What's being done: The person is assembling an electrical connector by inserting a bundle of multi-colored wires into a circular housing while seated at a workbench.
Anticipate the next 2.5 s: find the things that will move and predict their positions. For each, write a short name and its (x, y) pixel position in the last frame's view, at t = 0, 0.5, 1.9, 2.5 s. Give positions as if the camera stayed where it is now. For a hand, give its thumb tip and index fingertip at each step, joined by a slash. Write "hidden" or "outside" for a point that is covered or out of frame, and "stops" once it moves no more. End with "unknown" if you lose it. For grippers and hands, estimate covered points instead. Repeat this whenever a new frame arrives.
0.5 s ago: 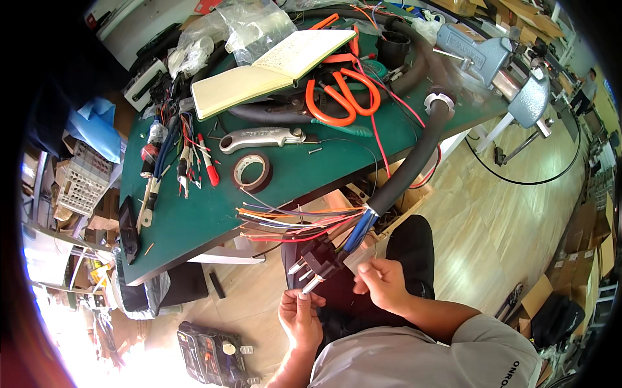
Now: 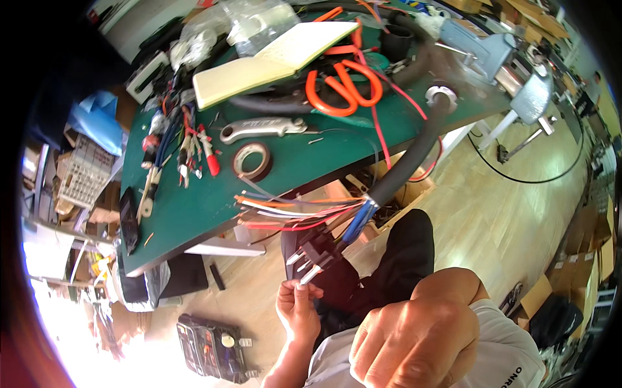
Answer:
right hand: outside (370, 276)/(359, 275) (351, 249)/(349, 252) (347, 252)/(344, 255)

